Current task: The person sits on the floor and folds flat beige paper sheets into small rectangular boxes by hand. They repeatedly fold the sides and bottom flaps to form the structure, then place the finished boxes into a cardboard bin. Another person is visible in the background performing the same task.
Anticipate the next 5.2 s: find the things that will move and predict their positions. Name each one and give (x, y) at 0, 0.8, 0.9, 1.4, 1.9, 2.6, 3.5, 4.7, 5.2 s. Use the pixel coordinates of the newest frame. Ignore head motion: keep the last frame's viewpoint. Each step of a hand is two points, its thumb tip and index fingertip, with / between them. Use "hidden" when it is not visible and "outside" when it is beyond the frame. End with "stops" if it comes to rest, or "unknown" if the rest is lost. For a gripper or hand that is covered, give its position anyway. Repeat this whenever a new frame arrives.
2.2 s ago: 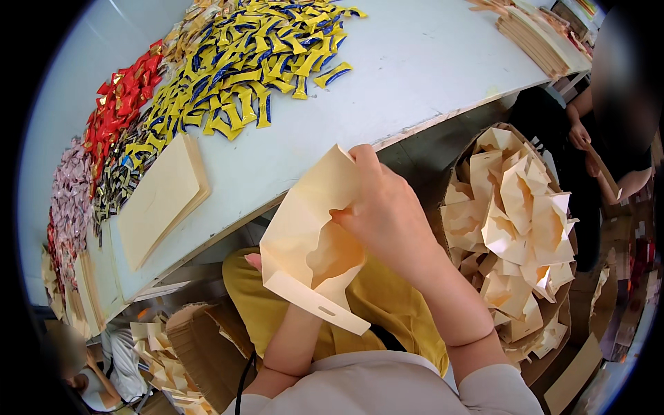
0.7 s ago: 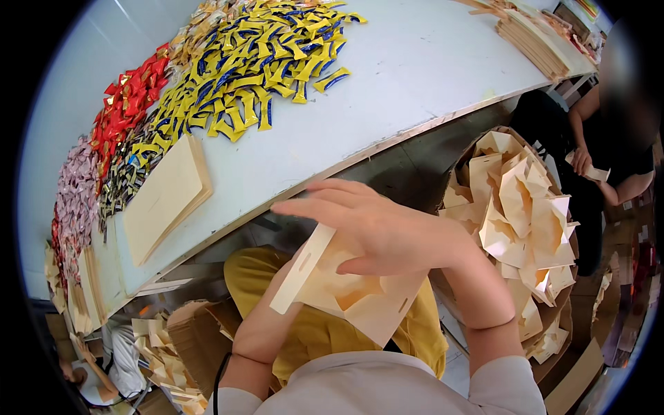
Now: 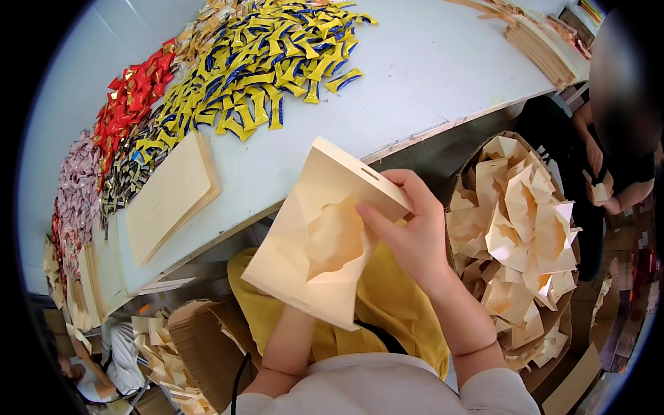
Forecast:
beige folded paper box: (326, 237) (323, 246) (324, 246) (313, 251) (328, 236) (324, 252) (321, 246) (339, 161) (334, 151)
left hand: (302, 218)/(328, 201) (315, 206)/(341, 184) (314, 210)/(341, 187) (297, 225)/(330, 201) unknown
right hand: (363, 208)/(375, 182) (357, 214)/(378, 185) (356, 214)/(378, 190) (360, 245)/(359, 207) (390, 275)/(370, 248) (344, 295)/(349, 284) (403, 227)/(417, 184) (371, 189)/(376, 123) (363, 181)/(358, 156)

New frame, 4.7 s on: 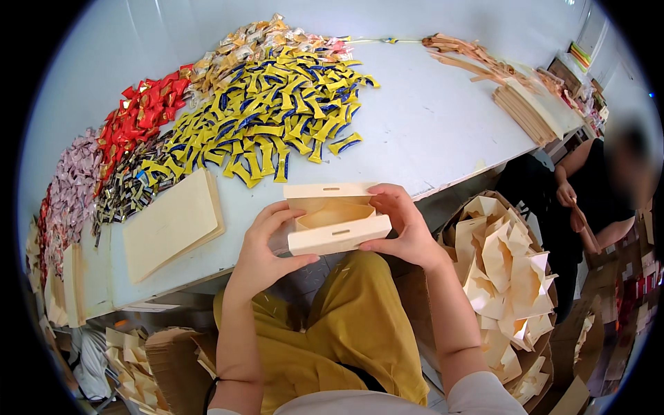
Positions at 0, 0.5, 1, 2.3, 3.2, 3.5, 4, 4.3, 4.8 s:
beige folded paper box: (335, 220) (332, 210) (332, 211) (333, 226) (361, 261) (366, 264) (371, 274) (364, 272) (357, 287)
left hand: (313, 258)/(299, 214) (317, 253)/(300, 216) (320, 246)/(307, 217) (314, 236)/(312, 218) (324, 260)/(327, 238) (323, 266)/(326, 251) (335, 278)/(334, 261) (346, 276)/(353, 265) (329, 280)/(311, 259)
right hand: (360, 247)/(371, 189) (356, 239)/(353, 218) (352, 222)/(351, 217) (358, 220)/(349, 211) (363, 264)/(372, 230) (381, 276)/(388, 253) (379, 276)/(384, 256) (374, 279)/(375, 245) (402, 270)/(387, 269)

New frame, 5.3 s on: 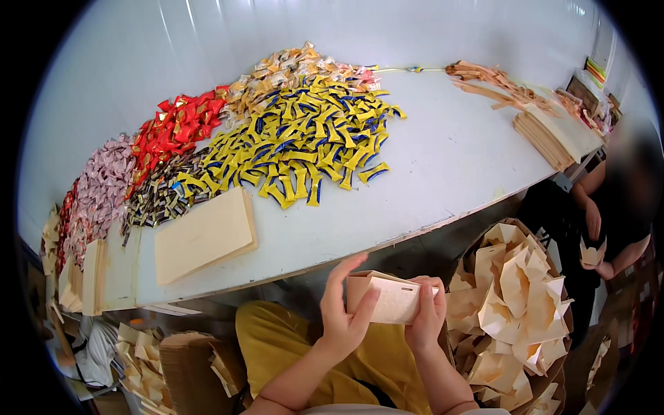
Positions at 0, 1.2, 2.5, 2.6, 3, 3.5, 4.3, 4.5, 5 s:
beige folded paper box: (384, 298) (368, 231) (389, 222) (385, 230) (383, 234) (383, 234) (390, 226) (386, 227) (400, 257)
left hand: (372, 288)/(363, 268) (342, 219)/(340, 218) (397, 259)/(361, 220) (400, 262)/(352, 214) (360, 218)/(361, 208) (375, 221)/(374, 215) (351, 237)/(355, 240) (350, 240)/(355, 244) (373, 258)/(369, 257)
right hand: (429, 282)/(420, 286) (390, 210)/(394, 206) (410, 236)/(407, 235) (408, 238)/(409, 235) (393, 232)/(408, 219) (393, 231)/(403, 217) (377, 263)/(411, 219) (377, 265)/(404, 223) (423, 266)/(454, 212)

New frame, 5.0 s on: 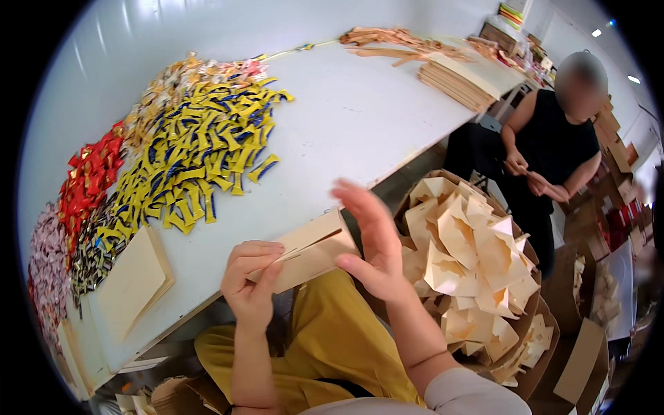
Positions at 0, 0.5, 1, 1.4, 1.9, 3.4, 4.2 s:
beige folded paper box: (306, 252) (301, 270) (315, 284) (261, 344) (167, 414) hidden hidden
flat beige paper box sheet: (135, 281) (135, 281) (135, 281) (135, 281) (135, 281) (358, 408) (335, 387)
left hand: (278, 261)/(273, 261) (248, 261)/(256, 249) (290, 283)/(292, 270) (250, 351)/(247, 342) outside (322, 387)/(327, 385) (337, 372)/(329, 368)
right hand: (331, 257)/(348, 190) (339, 256)/(329, 250) (328, 277)/(330, 273) (272, 331)/(269, 326) (183, 295)/(161, 285) (383, 377)/(371, 376) (362, 370)/(361, 364)

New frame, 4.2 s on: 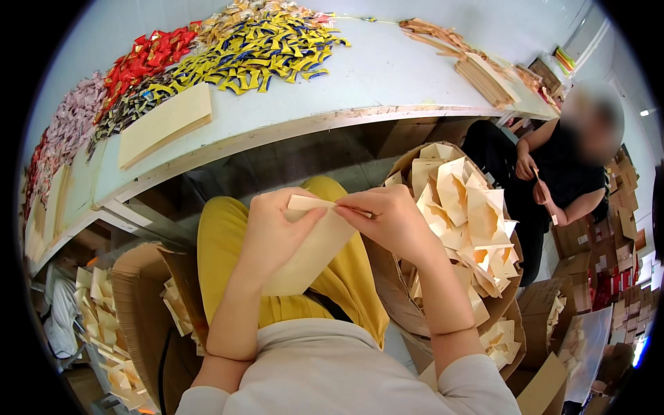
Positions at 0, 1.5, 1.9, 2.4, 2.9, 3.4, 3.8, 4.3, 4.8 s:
flat beige paper box sheet: (309, 247) (321, 255) (327, 199) (335, 169) (339, 253) (336, 282) (335, 278) (324, 259) (315, 253)
left hand: (320, 211)/(315, 207) (311, 215)/(301, 203) (247, 172)/(250, 167) (231, 182)/(226, 174) (319, 197)/(323, 176) (315, 214)/(316, 213) (326, 220)/(321, 218) (334, 215)/(328, 213) (330, 219)/(325, 215)
right hand: (344, 212)/(344, 208) (334, 202)/(329, 192) (355, 186)/(350, 172) (403, 168)/(405, 148) (382, 219)/(372, 196) (378, 225)/(366, 217) (375, 231)/(361, 228) (355, 217)/(352, 208) (351, 218)/(351, 208)

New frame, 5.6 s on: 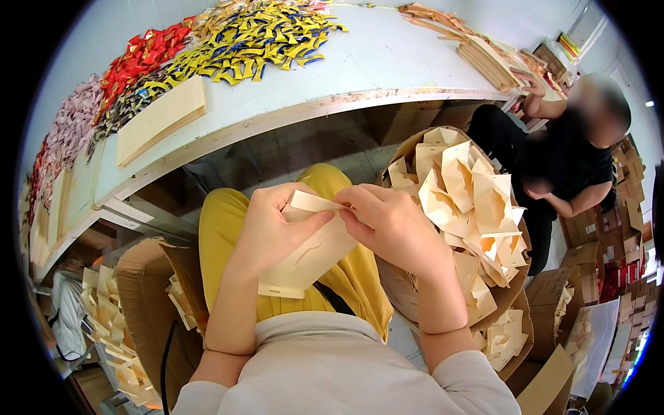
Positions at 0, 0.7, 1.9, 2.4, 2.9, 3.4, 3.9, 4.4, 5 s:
flat beige paper box sheet: (309, 244) (293, 204) (283, 215) (297, 220) (315, 246) (295, 160) (295, 138) (294, 137) (285, 137)
left hand: (329, 215)/(322, 210) (330, 247)/(335, 241) (335, 250)/(336, 247) (321, 241)/(326, 236) (265, 173)/(279, 193) (203, 165)/(222, 153) (289, 164)/(278, 141) (306, 171)/(298, 146) (273, 176)/(277, 109)
right hand: (349, 213)/(342, 200) (372, 204)/(370, 189) (355, 245)/(355, 239) (364, 188)/(364, 183) (340, 179)/(333, 172) (404, 156)/(361, 140) (356, 150)/(348, 143) (321, 151)/(331, 88) (313, 153)/(298, 121)

